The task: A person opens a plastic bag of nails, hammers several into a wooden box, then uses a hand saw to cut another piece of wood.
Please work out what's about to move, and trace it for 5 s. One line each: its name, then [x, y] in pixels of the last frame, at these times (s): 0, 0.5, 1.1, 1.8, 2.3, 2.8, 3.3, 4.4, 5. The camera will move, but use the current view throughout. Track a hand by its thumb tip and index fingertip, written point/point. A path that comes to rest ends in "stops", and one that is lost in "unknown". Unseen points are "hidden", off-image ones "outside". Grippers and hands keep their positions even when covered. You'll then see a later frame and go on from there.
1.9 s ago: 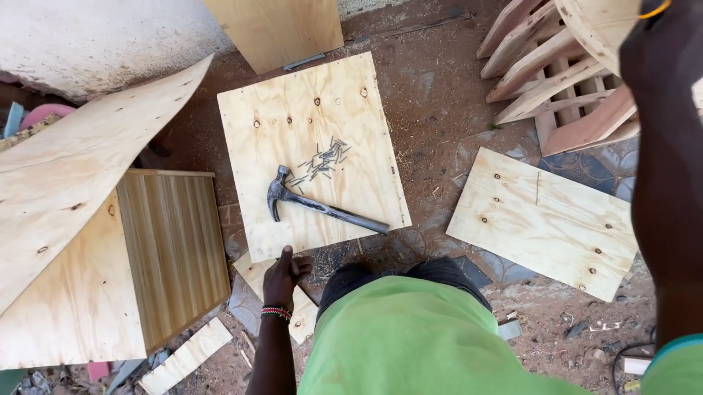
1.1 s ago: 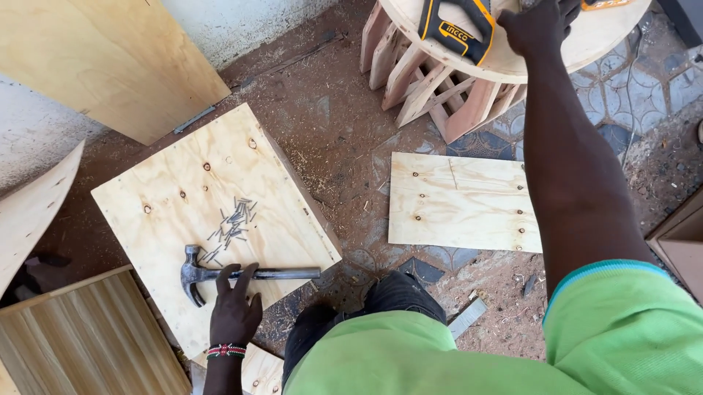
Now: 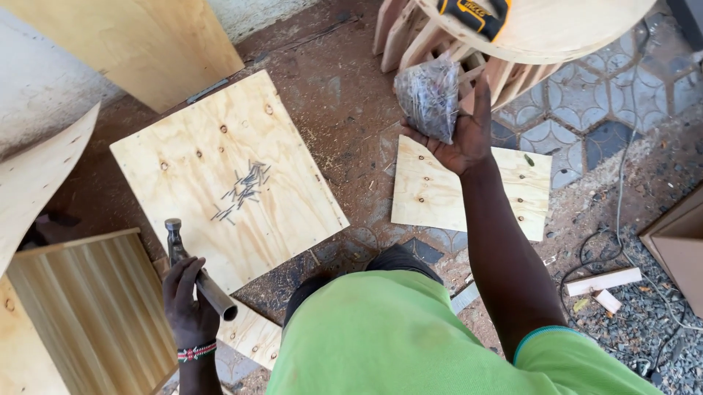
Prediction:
metal claw hammer: [198, 274] [196, 280] [220, 273] [219, 271] [205, 271] stops
clear plastic bag of nails: [428, 99] [340, 123] [312, 138] [296, 145] [300, 149] [310, 169] [306, 177] [299, 190] [297, 192]
left hand: [203, 274]/[201, 260] [196, 285]/[201, 269] [242, 286]/[249, 268] [245, 284]/[247, 264] [227, 248]/[225, 235] [326, 155]/[304, 171] [310, 152]/[301, 174] [293, 151]/[294, 180] [290, 148]/[291, 178]
right hand: [485, 83]/[418, 83] [363, 132]/[338, 131] [337, 151]/[313, 152] [329, 154]/[300, 151] [329, 159]/[304, 150] [325, 180]/[312, 151] [319, 187]/[309, 152] [319, 198]/[302, 160] [314, 194]/[299, 159]

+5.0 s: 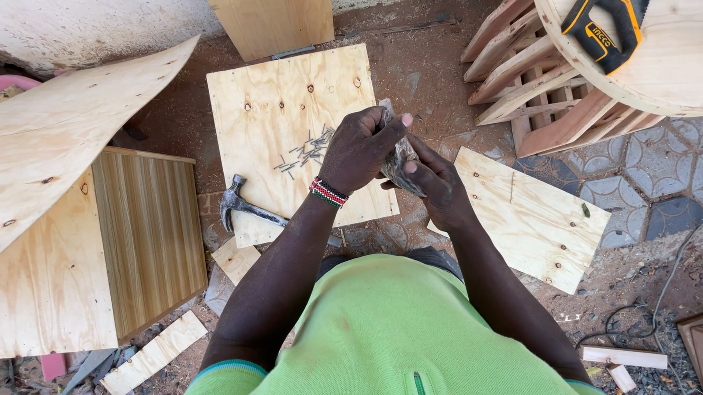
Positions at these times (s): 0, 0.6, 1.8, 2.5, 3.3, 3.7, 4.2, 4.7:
clear plastic bag of nails: [400, 156] [396, 157] [370, 145] [361, 161] [349, 199] [340, 200] [351, 202] [297, 233]
left hand: [405, 115]/[392, 144] [401, 112]/[389, 140] [356, 106]/[353, 135] [343, 117]/[340, 144] [310, 175]/[312, 185] [321, 185]/[318, 161] [317, 186]/[309, 170] [263, 214]/[290, 206]
right hand: [407, 165]/[398, 130] [411, 169]/[396, 129] [401, 172]/[404, 174] [390, 178]/[396, 181] [364, 161]/[325, 191] [347, 173]/[319, 204] [361, 176]/[342, 185] [315, 173]/[321, 168]

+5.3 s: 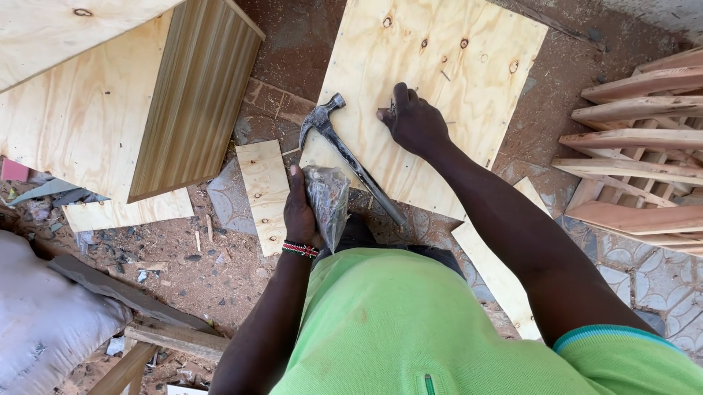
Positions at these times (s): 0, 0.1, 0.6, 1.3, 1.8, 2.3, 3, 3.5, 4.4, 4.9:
clear plastic bag of nails: [327, 201] [334, 193] [380, 166] [411, 182] [420, 187] [418, 148] [415, 149] [421, 156] [423, 162] [420, 158]
bunch of loose nails: [395, 109] [394, 113] [431, 127] [506, 199] [502, 207] [466, 145] [457, 141] [460, 143] [461, 149] [453, 147]
left hand: [297, 169]/[317, 173] [304, 166]/[324, 170] [360, 131]/[361, 121] [394, 137]/[406, 139] [404, 142]/[414, 145] [414, 105]/[417, 112] [406, 109]/[410, 115] [413, 112]/[418, 121] [418, 120]/[424, 122] [413, 120]/[420, 122]
right hand: [382, 115]/[400, 93] [391, 109]/[398, 98] [428, 123]/[430, 120] [471, 179]/[468, 173] [478, 192]/[476, 186] [453, 135]/[453, 130] [451, 139]/[449, 135] [457, 144]/[452, 144] [458, 148]/[460, 141] [455, 150]/[449, 136]

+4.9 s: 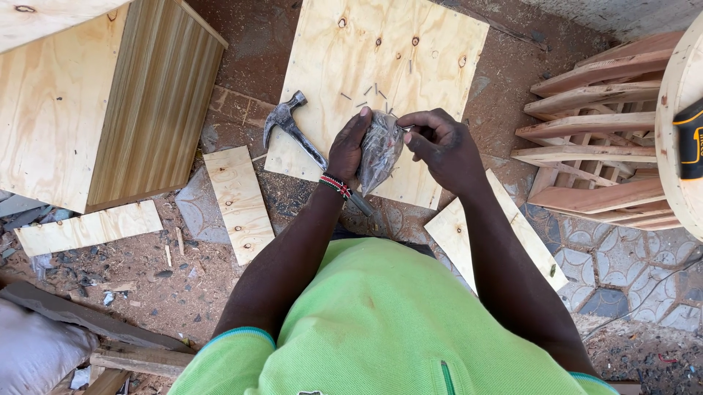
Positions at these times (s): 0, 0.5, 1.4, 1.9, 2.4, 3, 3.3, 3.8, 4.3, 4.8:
clear plastic bag of nails: [380, 148] [385, 147] [395, 154] [396, 155] [396, 154] [340, 150] [284, 177] [294, 182] [323, 179] [327, 180]
bunch of loose nails: [405, 131] [413, 128] hidden hidden hidden [383, 125] [383, 125] [392, 131] [401, 137] [404, 135]
left hand: [370, 111]/[377, 114] [373, 109]/[381, 110] [381, 112]/[391, 114] [382, 116]/[391, 116] [383, 113]/[392, 112] [321, 112]/[338, 118] [257, 145]/[275, 149] [267, 150]/[277, 154] [302, 149]/[311, 144] [301, 148]/[310, 144]
right hand: [408, 135]/[402, 122] [417, 131]/[412, 124] [444, 119]/[444, 113] [443, 127]/[442, 112] [439, 140]/[408, 108] [424, 114]/[430, 112] [423, 77]/[425, 64] [343, 109]/[341, 110] [402, 119]/[396, 116] [393, 154]/[410, 122]

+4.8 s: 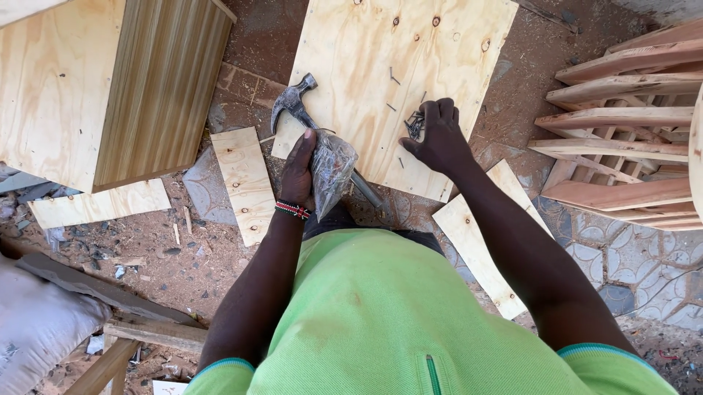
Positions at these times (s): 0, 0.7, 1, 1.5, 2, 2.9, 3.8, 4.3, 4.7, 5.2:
clear plastic bag of nails: [333, 169] [336, 168] [337, 165] [365, 136] [389, 131] [391, 133] [395, 138] [399, 137] stops
bunch of loose nails: [415, 124] [408, 127] [406, 121] [413, 120] [434, 117] [431, 119] [431, 116] [432, 124] [443, 127] [443, 129]
left hand: [307, 135]/[316, 131] [318, 133]/[329, 132] [317, 134]/[326, 133] [342, 103]/[348, 100] [375, 88]/[383, 93] [397, 86]/[405, 97] [389, 92]/[399, 100] [387, 89]/[396, 95] [390, 93]/[400, 99] [392, 91]/[402, 96]
right hand: [402, 143]/[422, 111] [389, 136]/[422, 117] [405, 128]/[415, 119] [417, 123]/[423, 122] [439, 108]/[440, 109] [433, 122]/[433, 121] [437, 114]/[434, 117] [443, 120]/[432, 123] [452, 122]/[443, 119] [450, 126]/[445, 121]

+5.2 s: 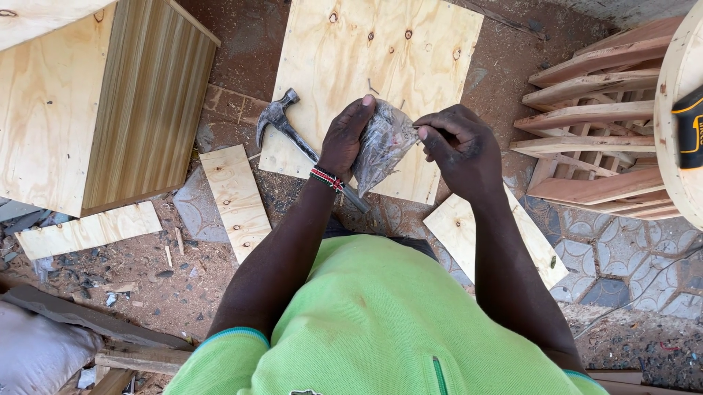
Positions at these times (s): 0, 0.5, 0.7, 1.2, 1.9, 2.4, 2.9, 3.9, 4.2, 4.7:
clear plastic bag of nails: [384, 143] [385, 143] [384, 143] [387, 143] [384, 143] [387, 143] [387, 144] [384, 142] [383, 146] [347, 152]
bunch of loose nails: [418, 131] [418, 132] [414, 132] [417, 131] [412, 124] hidden hidden hidden hidden [390, 125]
left hand: [370, 99]/[380, 104] [372, 99]/[381, 105] [371, 99]/[381, 105] [373, 100]/[383, 105] [370, 98]/[381, 103] [369, 99]/[378, 105] [369, 100]/[379, 105] [364, 97]/[375, 104] [369, 101]/[382, 107] [332, 112]/[343, 113]
right hand: [424, 127]/[420, 123] [421, 131]/[416, 122] [418, 134]/[410, 126] [423, 131]/[420, 122] [416, 118]/[410, 110] [445, 130]/[444, 112] [445, 129]/[448, 109] [433, 130]/[439, 128] [425, 146]/[426, 142] [418, 113]/[413, 102]

